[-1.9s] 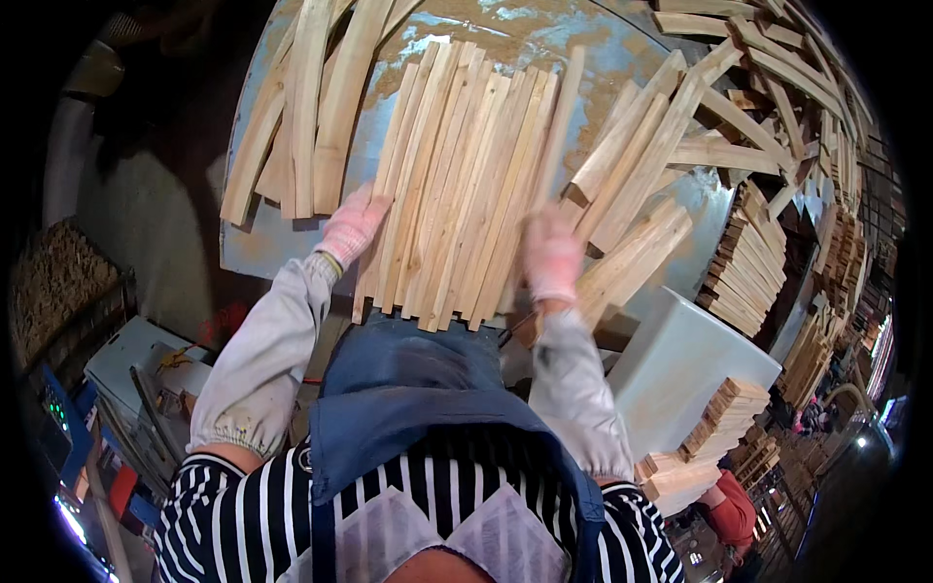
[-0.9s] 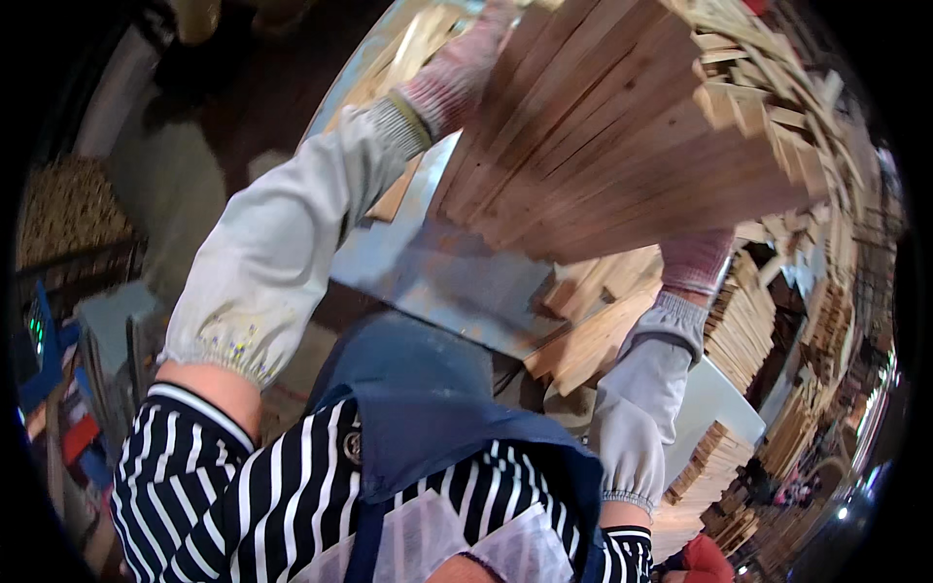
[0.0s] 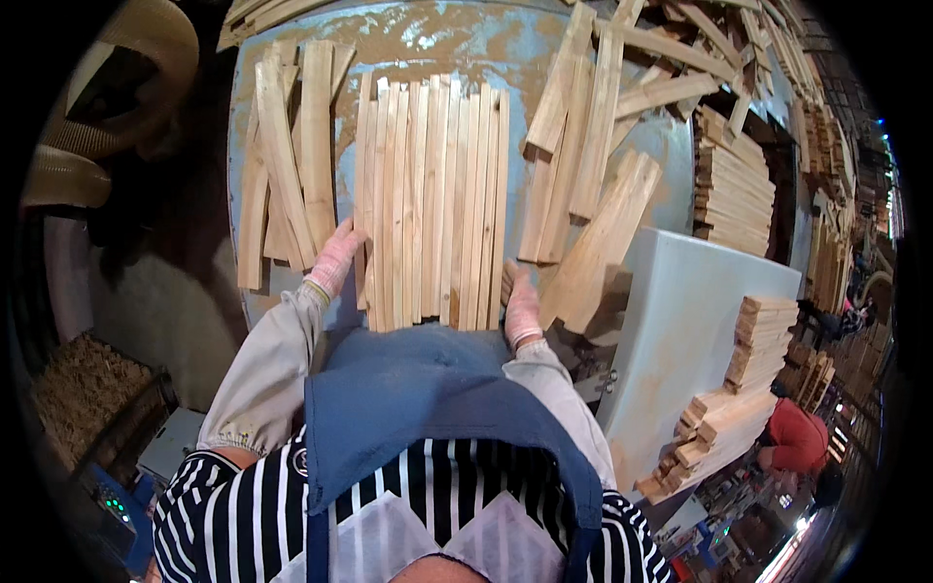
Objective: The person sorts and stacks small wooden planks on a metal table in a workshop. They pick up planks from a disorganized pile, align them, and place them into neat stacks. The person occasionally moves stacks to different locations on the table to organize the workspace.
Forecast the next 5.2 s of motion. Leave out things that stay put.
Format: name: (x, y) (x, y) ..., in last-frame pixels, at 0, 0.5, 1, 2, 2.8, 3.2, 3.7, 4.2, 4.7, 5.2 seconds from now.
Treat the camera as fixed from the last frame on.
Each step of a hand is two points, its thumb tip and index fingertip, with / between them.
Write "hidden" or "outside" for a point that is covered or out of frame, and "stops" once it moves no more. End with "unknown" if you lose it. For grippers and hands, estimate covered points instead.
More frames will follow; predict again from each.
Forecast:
bundle of wooden planks: (432, 201) (427, 210) (429, 215) (416, 213) (416, 213) (416, 213) (416, 213) (422, 198) (402, 214) (624, 215)
single wooden plank: (499, 204) (496, 213) (499, 218) (499, 247) (525, 221) (552, 183) stops
dark-edged wooden plank: hidden hidden hidden (473, 212) (470, 219) (465, 219) (493, 222) (498, 235) hidden hidden
left hand: (363, 231)/(357, 217) (359, 220)/(348, 209) (370, 227)/(355, 210) (468, 339)/(479, 349) (469, 329)/(459, 324) (458, 334)/(462, 340) (450, 377)/(448, 355) (366, 237)/(353, 223) (345, 230)/(351, 222) (524, 167)/(525, 156)
right hand: (517, 266)/(499, 260) (511, 252)/(509, 250) (497, 228)/(525, 212) (507, 90)/(513, 93) (520, 181)/(545, 166) (495, 254)/(516, 229) (504, 246)/(498, 235) (495, 237)/(509, 232) (441, 238)/(468, 216) (640, 291)/(666, 277)

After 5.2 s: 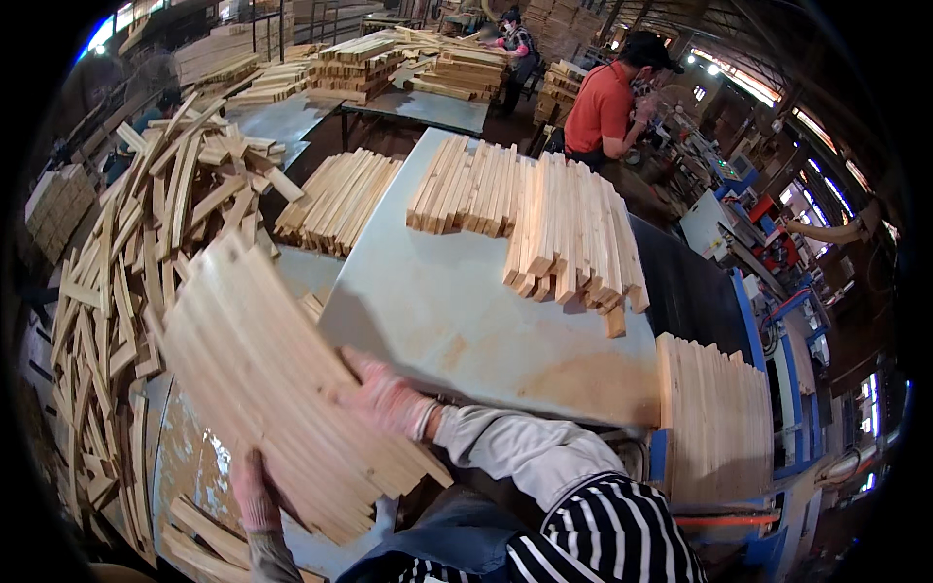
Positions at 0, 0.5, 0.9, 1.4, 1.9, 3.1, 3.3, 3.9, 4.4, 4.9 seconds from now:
bundle of wooden planks: (284, 386) (474, 181) (501, 194) (446, 183) stops
second bundle of wooden planks: hidden hidden hidden (224, 371) (225, 363) (273, 488) (277, 494) (252, 497) (228, 503) (292, 507)
pale wooden plank: (261, 353) (261, 353) (261, 353) (261, 353) (238, 333) (270, 402) (287, 487) hidden hidden hidden
pair of wooden planks: (244, 290) (244, 290) (244, 290) (244, 290) (244, 290) (244, 290) (244, 290) (252, 304) (247, 312) (265, 448)
left hand: (248, 450)/(251, 439) (430, 164)/(424, 188) (460, 173)/(459, 180) (276, 424)/(264, 431) (262, 389)/(260, 399) (341, 512)/(303, 528) (345, 514)/(307, 536) (246, 515)/(262, 500) (223, 532)/(231, 497) (336, 525)/(302, 540)
right hand: (329, 392)/(343, 349) (522, 190)/(527, 191) (535, 201)/(548, 186) (327, 375)/(312, 346) (279, 371)/(283, 340) (328, 445)/(325, 416) (342, 508)/(339, 498) (253, 328)/(272, 293) (262, 341)/(268, 308) (313, 488)/(304, 448)

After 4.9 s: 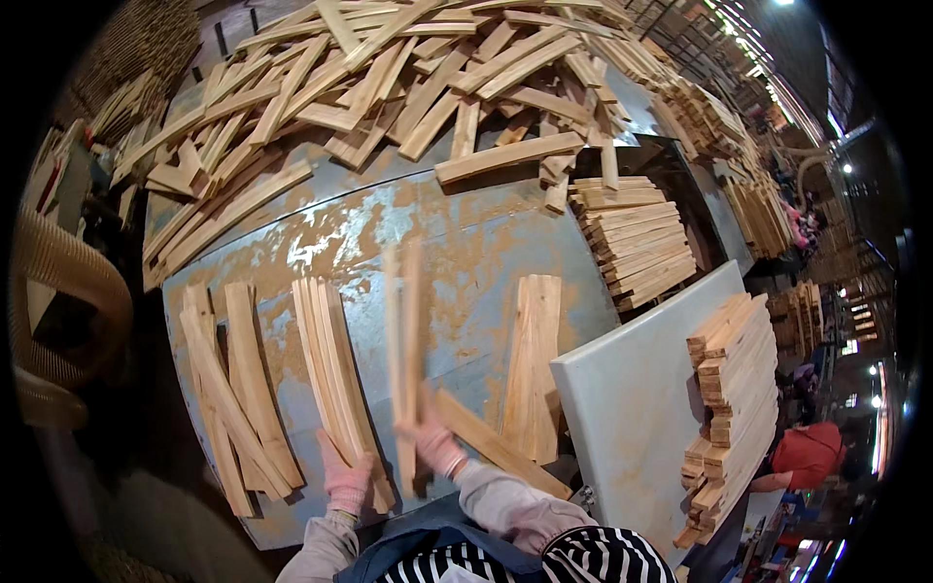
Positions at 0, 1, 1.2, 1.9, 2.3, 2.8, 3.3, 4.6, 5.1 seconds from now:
second bundle of wooden planks: (335, 386) (334, 401) (346, 386) (346, 419) (346, 419) (346, 419) (358, 391) (342, 376) (358, 392)
pair of wooden planks: (405, 364) (361, 381) hidden hidden hidden hidden hidden hidden hidden
flat wooden plank: (510, 156) (485, 213) (392, 367) hidden hidden hidden hidden hidden hidden
handful of wooden planks: hidden (368, 134) (368, 134) (368, 134) (444, 95) (366, 288) (322, 396) hidden hidden
knotty wooden plank: (465, 128) (465, 128) (465, 128) (465, 128) (479, 111) (432, 267) (386, 396) hidden hidden
pair of pale planks: hidden hidden hidden hidden hidden hidden hidden (289, 186) (290, 333)
knotty wooden plank: hidden hidden hidden hidden hidden hidden hidden (359, 142) (391, 381)
left hand: (369, 457)/(320, 431) (385, 469)/(327, 446) (388, 454)/(330, 434) (333, 177)/(301, 160) (459, 148)/(451, 148) (343, 401)/(360, 397) (358, 508)/(346, 491) (295, 179)/(299, 189) (323, 422)/(295, 399)
right hand: (396, 425)/(422, 382) (462, 231)/(475, 231) (404, 416)/(418, 403) (469, 144)/(499, 141) (452, 144)/(441, 147) (440, 358)/(431, 351) (415, 473)/(419, 462) (389, 227)/(391, 236) (429, 454)/(438, 441)

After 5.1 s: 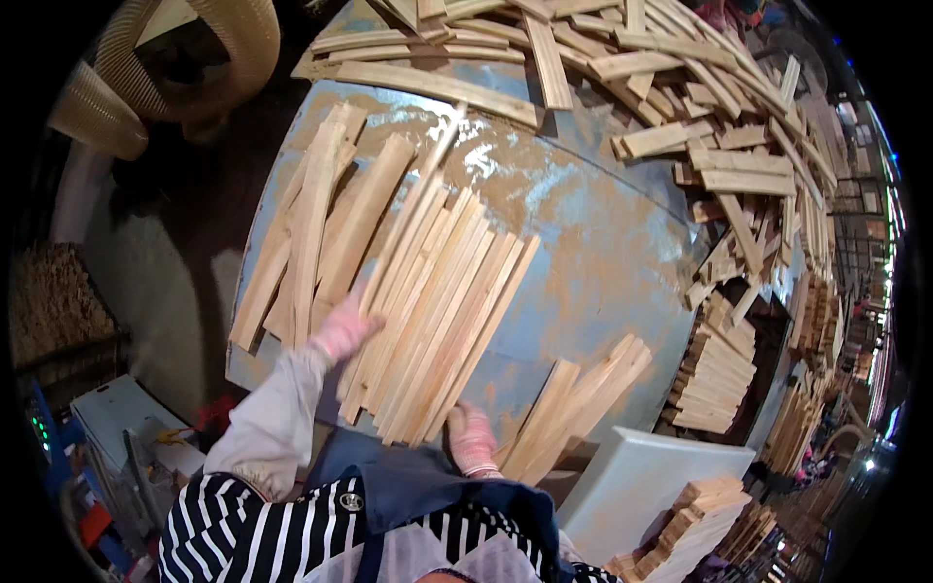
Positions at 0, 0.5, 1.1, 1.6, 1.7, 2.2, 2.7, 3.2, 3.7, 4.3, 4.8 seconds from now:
second bundle of wooden planks: (437, 321) (434, 289) (434, 289) (441, 337) (423, 337) (428, 328) (436, 319) (584, 263) (448, 357) (451, 345) (412, 360)
pair of pale planks: (408, 219) (380, 278) (380, 278) (380, 278) (380, 278) (369, 291) hidden hidden hidden hidden hidden
knotty wooden plank: (481, 338) (490, 292) (490, 292) hidden hidden hidden hidden hidden hidden hidden hidden
narrow wooden plank: (548, 61) (550, 45) (566, 223) (492, 329) (488, 337) hidden hidden hidden hidden hidden hidden
long wooden plank: (430, 87) (430, 87) (406, 86) (396, 345) (431, 359) (486, 357) hidden hidden hidden hidden hidden
left hand: (383, 322)/(368, 280) (380, 236)/(375, 210) (360, 113)/(359, 88) (388, 381)/(392, 369) (427, 399)/(426, 378) (383, 272)/(366, 259) (386, 239)/(377, 244) (427, 212)/(474, 145) (385, 340)/(372, 307) (364, 348)/(355, 324) (362, 356)/(370, 349)
right hand: (450, 411)/(462, 403) (542, 80)/(583, 60) (555, 303)/(546, 284) (465, 385)/(489, 359) (463, 379)/(488, 350) (499, 354)/(509, 343) (524, 293)/(511, 283) (668, 329)/(680, 292) (496, 392)/(505, 369) (513, 405)/(511, 392) (444, 393)/(476, 375)

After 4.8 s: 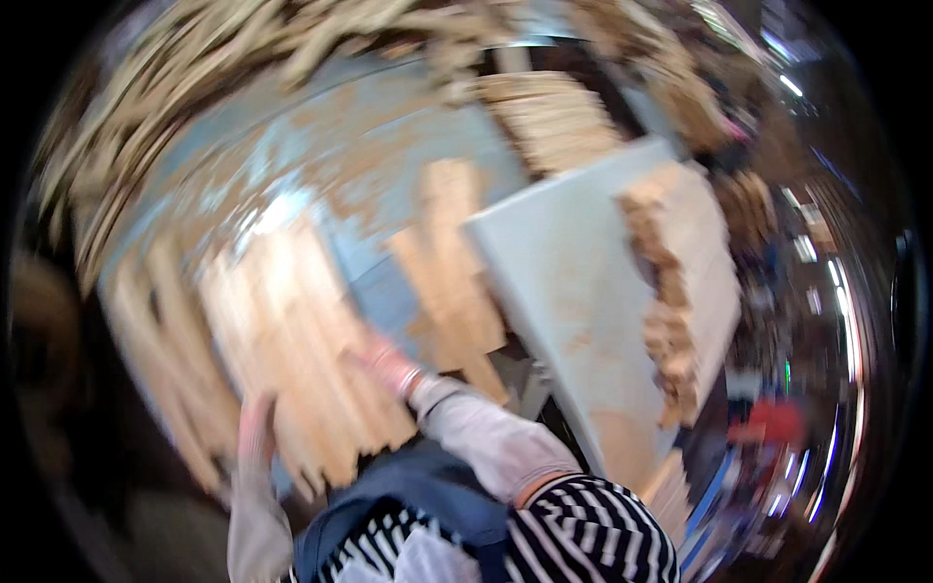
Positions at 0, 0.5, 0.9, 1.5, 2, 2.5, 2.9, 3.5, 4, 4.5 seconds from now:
second bundle of wooden planks: (303, 357) (410, 216) (686, 250) (685, 308) (700, 252) (693, 240) stops
small bunch of wooden planks: hidden hidden hidden hidden (104, 157) (104, 157) (109, 157) (184, 215) (269, 349) (297, 338)
reddish wooden plank: hidden hidden hidden hidden (133, 109) (133, 109) (129, 116) (253, 180) (326, 213) (220, 319)
left hand: (271, 391)/(278, 383) (300, 275)/(304, 257) (710, 226)/(689, 230) (722, 271)/(701, 242) (483, 204)/(449, 179) (113, 225)/(130, 231) (126, 156)/(117, 188) (220, 285)/(218, 277) (351, 438)/(299, 434) (367, 418)/(316, 413)
right hand: (346, 354)/(364, 320) (499, 290)/(517, 246) (746, 321)/(741, 309) (726, 338)/(720, 338) (706, 219)/(706, 199) (292, 113)/(301, 117) (152, 119)/(161, 93) (301, 209)/(290, 228) (387, 258)/(373, 271) (288, 342)/(286, 333)

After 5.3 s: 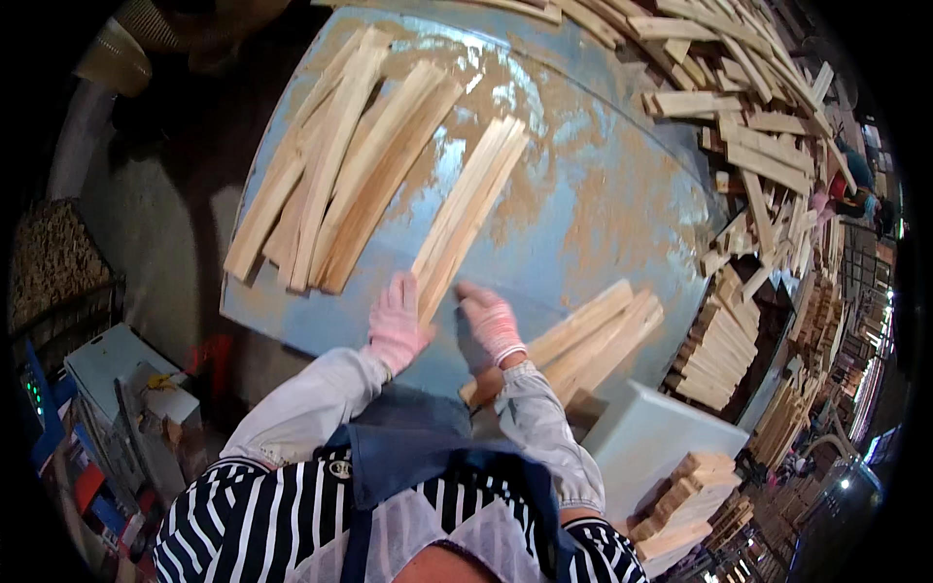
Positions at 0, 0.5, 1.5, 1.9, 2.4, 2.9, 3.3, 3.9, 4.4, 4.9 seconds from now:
small bunch of wooden planks: (466, 219) (481, 241) (450, 230) stops
few long planks: outside outside (566, 149) (480, 228) (480, 228) (480, 228) (480, 228) hidden hidden hidden
thin wooden plank: hidden (669, 26) (669, 26) (669, 26) (673, 34) (465, 85) (436, 213) (429, 209) stops
two wooden planks: (692, 103) (692, 103) (692, 103) (692, 103) (677, 107) (580, 213) (498, 257) stops
wide wooden plank: hidden hidden hidden hidden hidden (622, 18) (622, 18) (602, 14) (620, 96) (525, 284)
pair of pale planks: hidden outside outside outside outside outside outside outside outside (389, 170)
brownish wooden plank: (711, 19) (711, 19) (711, 19) (711, 19) (711, 19) (711, 19) (711, 19) (711, 19) (603, 32) (571, 172)
left hand: (432, 332)/(406, 280) (438, 317)/(408, 265) (429, 339)/(403, 283) (461, 231)/(459, 169) (636, 48)/(627, 22) (404, 148)/(410, 161) (390, 322)/(390, 290) outside (394, 38)/(402, 34) (327, 293)/(324, 256)
right hand: (468, 295)/(470, 275) (488, 19)/outside (526, 239)/(556, 226) (633, 158)/(642, 165) (657, 98)/(653, 103) (535, 272)/(558, 265) (558, 215)/(571, 205) (592, 20)/(593, 27) (604, 148)/(593, 143) (487, 336)/(496, 330)

